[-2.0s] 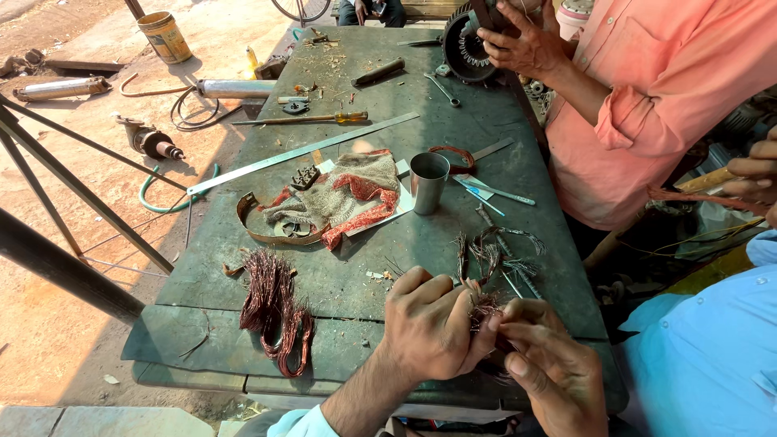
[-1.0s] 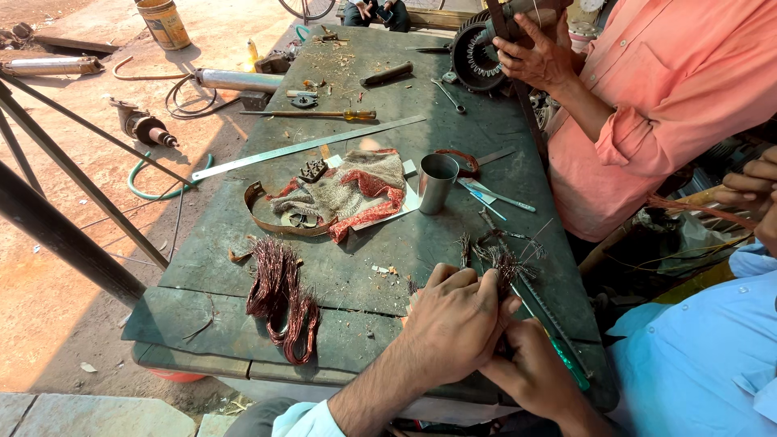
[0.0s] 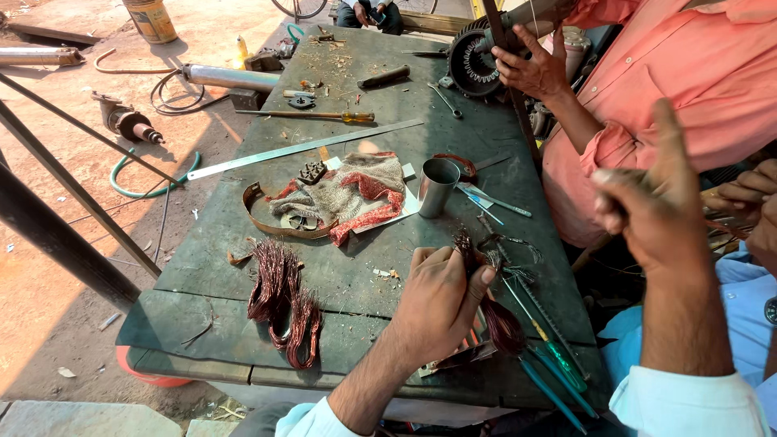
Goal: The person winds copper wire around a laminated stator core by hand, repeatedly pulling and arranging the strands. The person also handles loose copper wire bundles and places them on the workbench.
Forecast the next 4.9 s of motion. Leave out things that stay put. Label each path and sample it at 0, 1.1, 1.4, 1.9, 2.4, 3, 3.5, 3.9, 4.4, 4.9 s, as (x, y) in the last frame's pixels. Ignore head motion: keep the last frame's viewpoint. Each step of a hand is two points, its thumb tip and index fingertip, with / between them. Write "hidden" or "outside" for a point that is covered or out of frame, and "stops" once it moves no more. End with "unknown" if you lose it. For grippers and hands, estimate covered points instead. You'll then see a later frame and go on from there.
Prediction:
orange finned motor stator: (464, 340) (469, 339) (471, 342) (463, 325) (463, 325) (463, 325) (463, 325) (463, 325) (463, 325) (455, 301)
dark looped copper wire bundle: (486, 297) (480, 286) (486, 296) (465, 299) (461, 279) (500, 219) (358, 181) (363, 234) (372, 249) (372, 249)
left hand: (491, 272)/(472, 283) (503, 285)/(494, 276) (501, 287)/(485, 277) (466, 264)/(459, 258) (484, 268)/(470, 244) (456, 243)/(413, 187) (365, 206)/(361, 205) (364, 242)/(348, 238) (494, 351)/(497, 271) (476, 294)/(470, 232)
right hand: (607, 183)/(659, 116) (515, 330)/(489, 308) (489, 341)/(481, 325) (501, 336)/(458, 317) (477, 339)/(478, 327) (491, 274)/(493, 270) (509, 280)/(523, 236) (558, 309)/(568, 282) (517, 337)/(519, 302) (463, 348)/(478, 316)

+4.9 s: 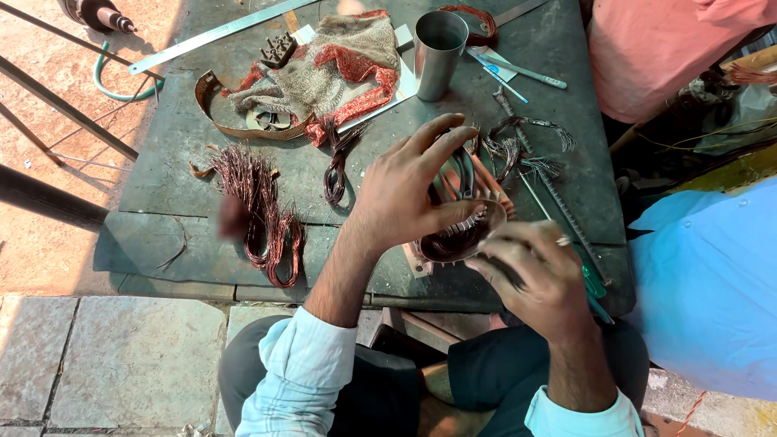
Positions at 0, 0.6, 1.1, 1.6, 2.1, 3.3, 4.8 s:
orange finned motor stator: (456, 216) (462, 216) (466, 215) (455, 208) (452, 204) (451, 198) (464, 201)
left hand: (482, 207)/(474, 126) (486, 212)/(478, 135) (489, 215)/(479, 141) (484, 204)/(477, 124) (483, 202)/(471, 120) (474, 170)/(455, 102) (477, 182)/(458, 117)
right hand: (468, 268)/(484, 233) (456, 270)/(463, 233) (487, 289)/(459, 232) (456, 264)/(497, 194) (456, 254)/(492, 183) (469, 216)/(476, 151) outside

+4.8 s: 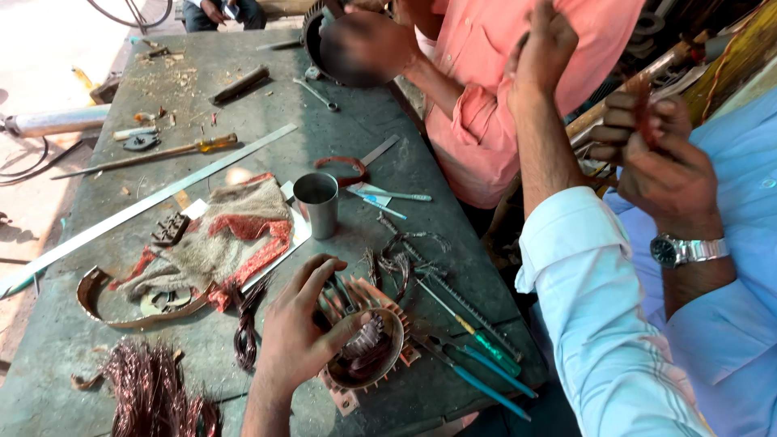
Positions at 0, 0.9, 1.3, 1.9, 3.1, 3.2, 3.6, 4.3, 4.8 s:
orange finned motor stator: (364, 336) (367, 331) (363, 323) (365, 335) (361, 340) (362, 339) (364, 337) (375, 357) (381, 354)
left hand: (367, 320)/(339, 265) (369, 318)/(341, 262) (363, 310)/(336, 252) (372, 328)/(345, 266) (214, 155)/(112, 65) (201, 134)/(74, 52) (230, 182)/(178, 108) (422, 360)/(407, 336) (424, 359)/(409, 329)
right hand: (541, 7)/(533, 24) (443, 47)/(423, 38) (572, 133)/(532, 101) (377, 404)/(369, 353) (356, 414)/(382, 391) (357, 416)/(383, 392) (359, 412)/(384, 385) (377, 422)/(367, 398) (391, 403)/(391, 368)

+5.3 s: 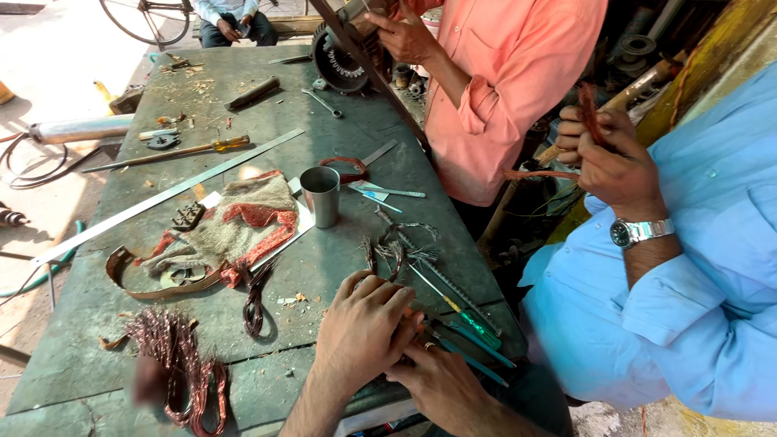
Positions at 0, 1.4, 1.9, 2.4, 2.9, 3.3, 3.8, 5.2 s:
thin copper wire strands: hidden hidden (434, 281) (411, 280) (322, 284) (288, 260) (248, 257) hidden
left hand: (421, 318)/(408, 298) (416, 314)/(403, 287) (423, 342)/(434, 318) (393, 322)/(415, 316) (317, 289)/(336, 298) (292, 269)/(308, 270) (255, 266)/(271, 283) (349, 290)/(348, 288)
right hand: (400, 377)/(388, 363) (611, 142)/(610, 156) (454, 331)/(448, 325) (419, 324)/(440, 303) (453, 234)/(463, 193) (553, 73)/(491, 40) outside (392, 389)/(390, 379)

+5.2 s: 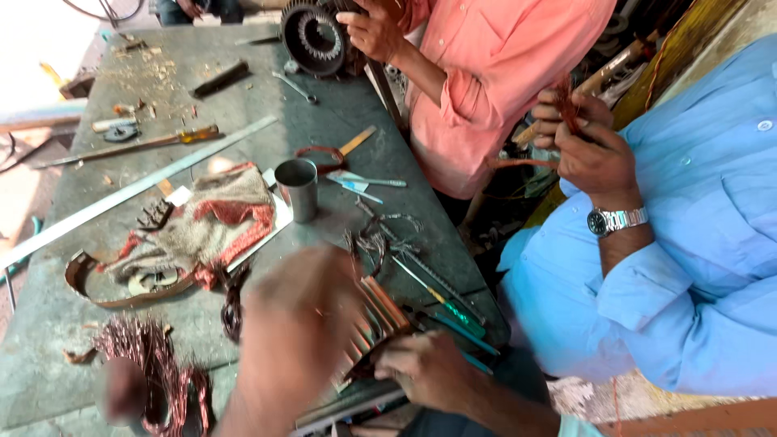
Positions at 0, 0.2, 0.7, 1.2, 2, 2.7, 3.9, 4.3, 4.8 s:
orange finned motor stator: (370, 328) (350, 314) (352, 316) (340, 336) (325, 339) (325, 339) (347, 324) stops
thin copper wire strands: hidden hidden (386, 269) (394, 260) (362, 273) (281, 252) (362, 268) (393, 288) (385, 279)
left hand: (338, 277)/(337, 275) (407, 316)/(393, 312) (404, 299)/(395, 286) (397, 302)/(391, 294) (357, 290)/(389, 290) (283, 279)/(306, 292) (372, 293)/(371, 295) (379, 308)/(408, 313) (374, 310)/(402, 319)
right hand: (383, 373)/(380, 363) (386, 363)/(386, 350) (383, 381)/(387, 365) (565, 255)/(558, 245) (380, 313)/(380, 303) (416, 344)/(414, 334) (547, 375)/(535, 375) (432, 325)/(440, 317) (392, 327)/(400, 318)

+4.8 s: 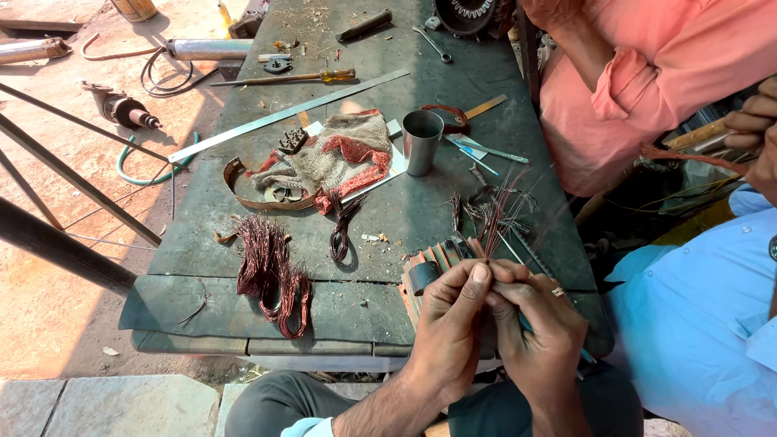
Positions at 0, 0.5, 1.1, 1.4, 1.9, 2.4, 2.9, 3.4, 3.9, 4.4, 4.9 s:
orange finned motor stator: (437, 277) (437, 277) (437, 277) (437, 277) (437, 277) (463, 279) (465, 277) (451, 266) stops
thin copper wire strands: (492, 240) (525, 251) (526, 254) (508, 258) (458, 215) (504, 232) (484, 226) (489, 252) (510, 246) (525, 250) (504, 224)
left hand: (476, 266)/(502, 281) (490, 279)/(500, 307) (487, 277)/(497, 309) (476, 270)/(476, 304) (460, 247)/(463, 255) (493, 255)/(482, 250) (483, 248)/(478, 245) (486, 266)/(509, 287) (499, 270)/(524, 287) (491, 271)/(503, 297) (459, 263)/(477, 284)
right hand: (488, 288)/(498, 281) (535, 281)/(519, 242) (546, 276)/(531, 266) (547, 278)/(538, 256) (466, 339)/(464, 320) (463, 337)/(466, 310) (623, 404)/(621, 407) (513, 302)/(526, 299) (514, 295)/(526, 281) (548, 279)/(540, 230) (532, 278)/(529, 245)

